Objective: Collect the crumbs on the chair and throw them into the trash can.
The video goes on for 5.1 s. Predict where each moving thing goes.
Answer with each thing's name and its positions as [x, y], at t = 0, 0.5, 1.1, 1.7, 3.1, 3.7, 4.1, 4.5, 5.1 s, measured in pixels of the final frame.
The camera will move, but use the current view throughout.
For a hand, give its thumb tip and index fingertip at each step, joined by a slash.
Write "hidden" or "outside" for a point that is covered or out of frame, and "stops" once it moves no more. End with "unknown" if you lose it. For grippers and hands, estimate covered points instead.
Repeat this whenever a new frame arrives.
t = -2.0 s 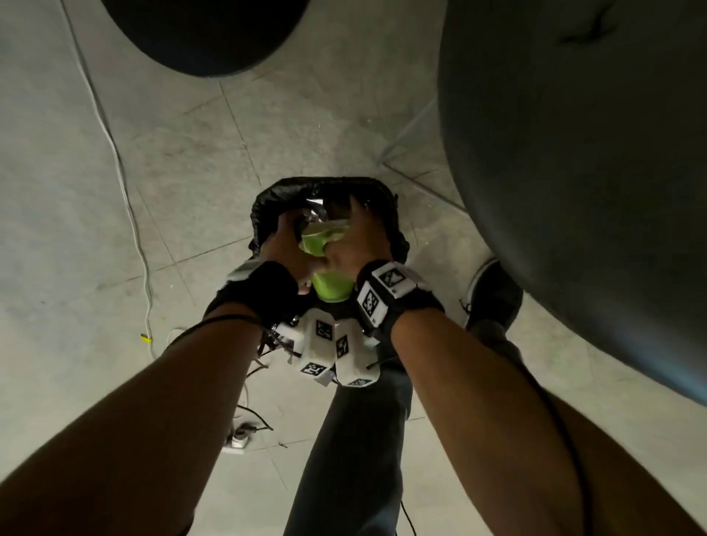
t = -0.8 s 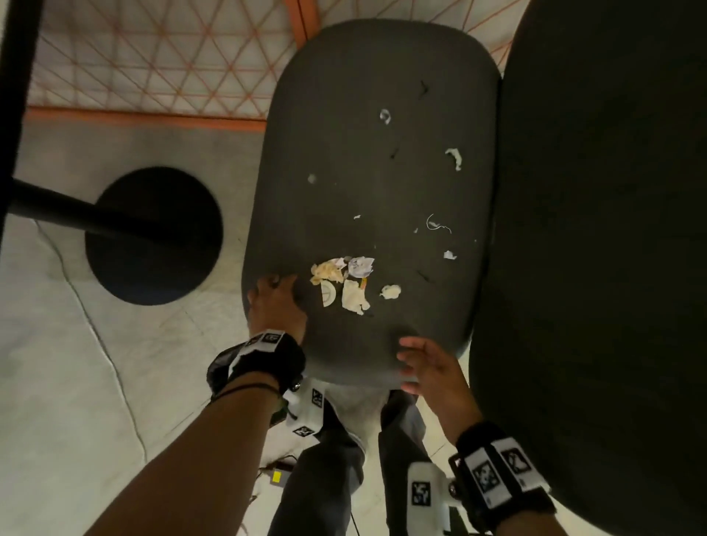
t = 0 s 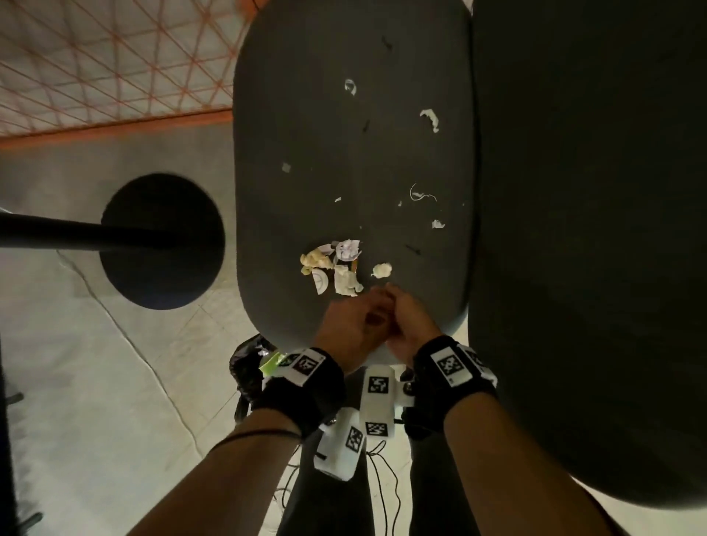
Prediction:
bunch of crumpled paper scraps: [334, 265] [349, 261] [342, 256] [410, 299] [417, 309] [431, 313] [429, 297] [420, 295] [399, 294]
left hand: [394, 323]/[398, 311] [360, 300]/[369, 241] [352, 263]/[352, 256] [408, 311]/[409, 292] [415, 293]/[425, 290] [418, 246]/[417, 241] [418, 303]/[421, 306] [371, 282]/[379, 272] [323, 292]/[329, 291]
right hand: [385, 287]/[368, 294] [411, 279]/[399, 289] [392, 276]/[374, 285] [415, 271]/[392, 283] [427, 267]/[409, 275] [441, 270]/[432, 293] [447, 256]/[426, 277] [426, 257]/[424, 282] [394, 253]/[394, 279]

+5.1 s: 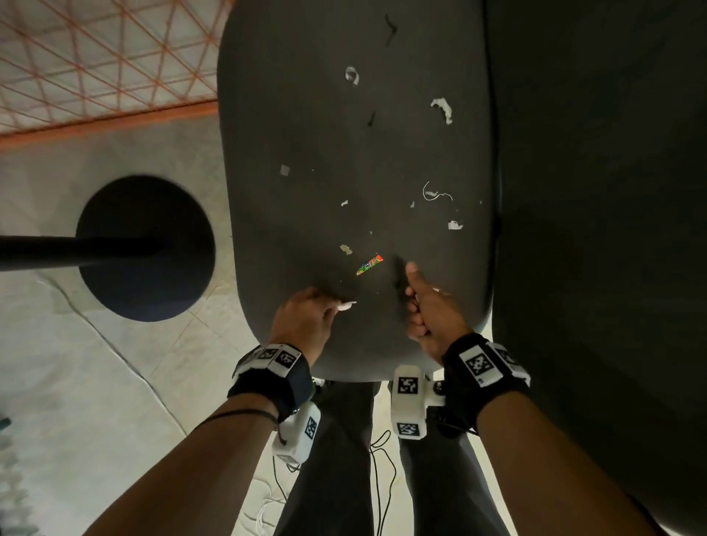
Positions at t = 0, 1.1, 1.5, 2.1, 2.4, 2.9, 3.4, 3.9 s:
bunch of crumpled paper scraps: [420, 307] [456, 320] [457, 325] [433, 319] [447, 306] [472, 285] [483, 290] [490, 299]
curved white paper scrap: [443, 109] [443, 109] [443, 109] [443, 109] [443, 109] [450, 117] [437, 191] hidden
white string scrap: [434, 193] [434, 193] [434, 193] [434, 193] [434, 193] [434, 193] [445, 197] [460, 227]
left hand: [335, 308]/[340, 305] [402, 299]/[390, 269] [396, 301]/[406, 294] [433, 308]/[434, 294] [447, 318]/[454, 286] [444, 140]/[455, 113] [453, 192]/[448, 188] [470, 234]/[468, 222]
right hand: [412, 264]/[415, 292] [461, 276]/[458, 307] [460, 279]/[457, 310] [444, 253]/[406, 283] [446, 256]/[424, 268] [451, 255]/[460, 293] [464, 257]/[470, 296] [473, 264]/[472, 301]

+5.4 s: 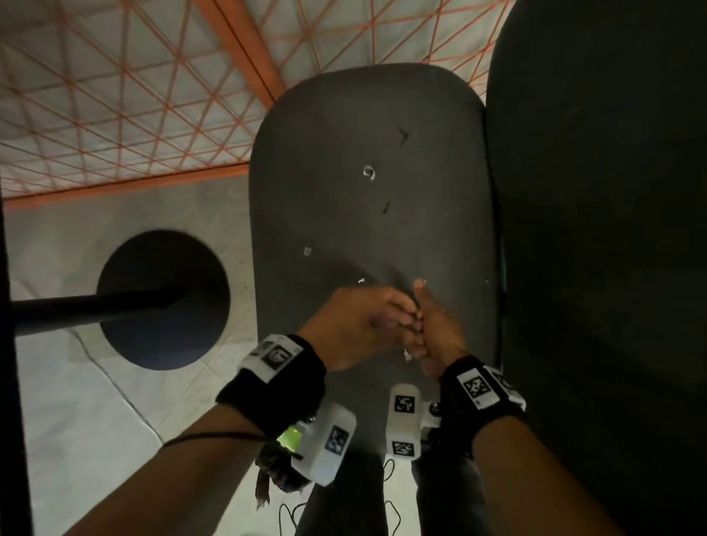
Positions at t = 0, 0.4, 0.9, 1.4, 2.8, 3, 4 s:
bunch of crumpled paper scraps: hidden hidden [439, 350] [419, 352] [469, 326] [475, 307] [460, 315]
left hand: [406, 339]/[411, 316] [315, 256]/[315, 251] [366, 285]/[362, 284] [386, 301]/[383, 306] [462, 323]/[468, 328] [478, 328]/[486, 330] [383, 177]/[377, 157]
right hand: [416, 280]/[410, 310] [434, 280]/[444, 312] [405, 348]/[419, 350] [410, 349]/[410, 342] [454, 302]/[466, 303] [467, 290]/[470, 302] [464, 270]/[466, 297]

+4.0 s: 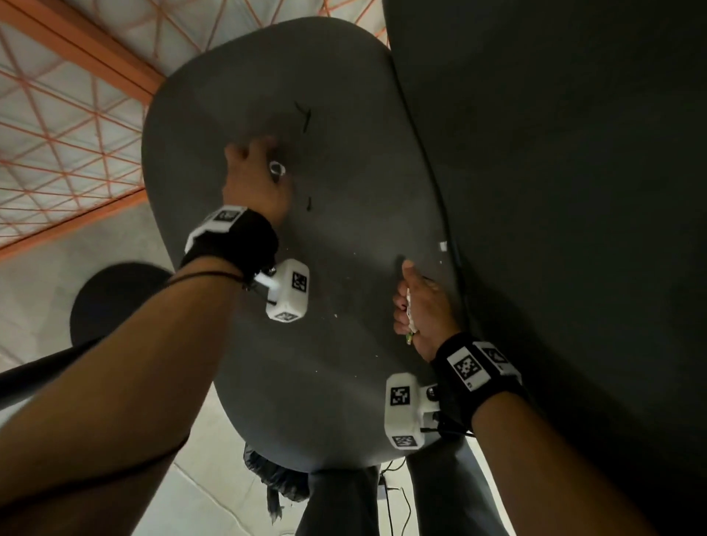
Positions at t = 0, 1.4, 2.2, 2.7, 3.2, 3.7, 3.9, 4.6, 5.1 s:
bunch of crumpled paper scraps: [410, 315] [409, 338] [422, 321] [425, 341] hidden hidden hidden hidden [405, 355]
black forked thread: [305, 115] [305, 115] [305, 115] [330, 145] [355, 174] [353, 178] [369, 183] hidden hidden
left hand: [288, 175]/[277, 150] [417, 321]/[417, 309] [375, 183]/[365, 170] [325, 148]/[333, 145] [372, 224]/[373, 195] [363, 182]/[350, 174] [376, 185]/[376, 181] [448, 266]/[450, 257] [415, 382]/[413, 366]
right hand: [408, 261]/[411, 294] [405, 261]/[376, 283] [421, 253]/[421, 292] [421, 274]/[425, 315] [423, 300]/[428, 342] [419, 311]/[426, 350] [419, 312]/[426, 353] [430, 310]/[436, 351] [408, 302]/[403, 350]

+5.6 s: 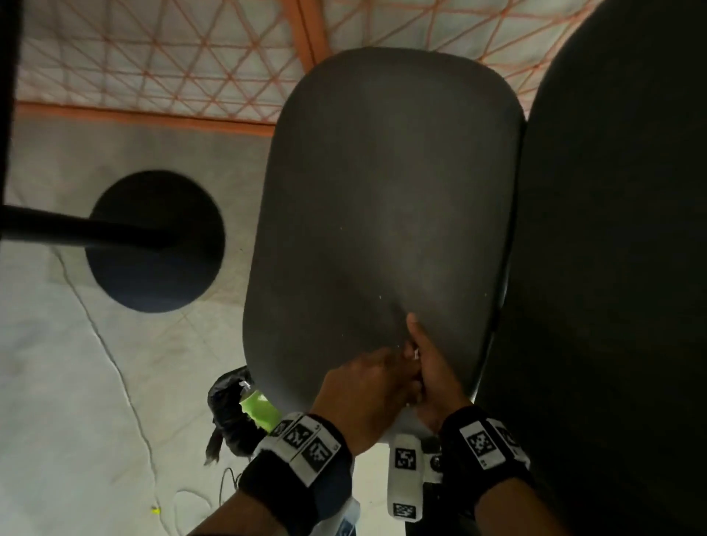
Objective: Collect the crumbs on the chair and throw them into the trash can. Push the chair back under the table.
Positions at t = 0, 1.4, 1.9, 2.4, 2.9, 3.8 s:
bunch of crumpled paper scraps: [415, 356] hidden hidden hidden [284, 397] [284, 397]

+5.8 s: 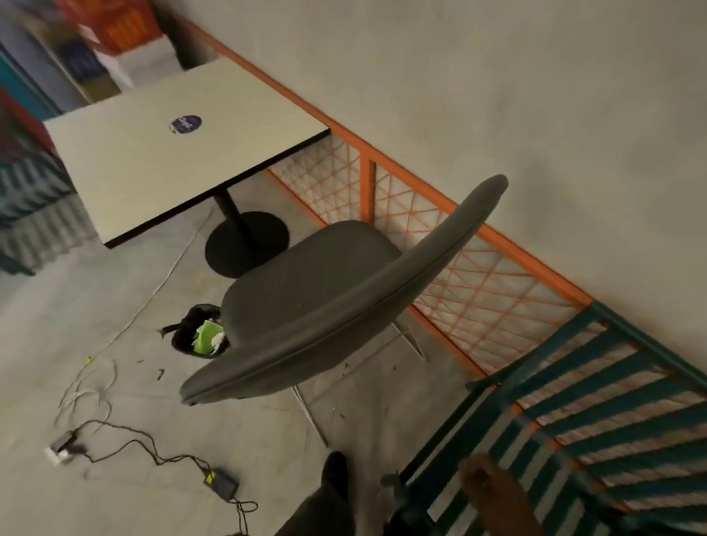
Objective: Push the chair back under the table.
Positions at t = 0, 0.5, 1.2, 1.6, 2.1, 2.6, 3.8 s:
gray padded chair: [337, 304] [334, 298] [339, 293] [314, 255] [270, 202] [260, 176] [262, 171]

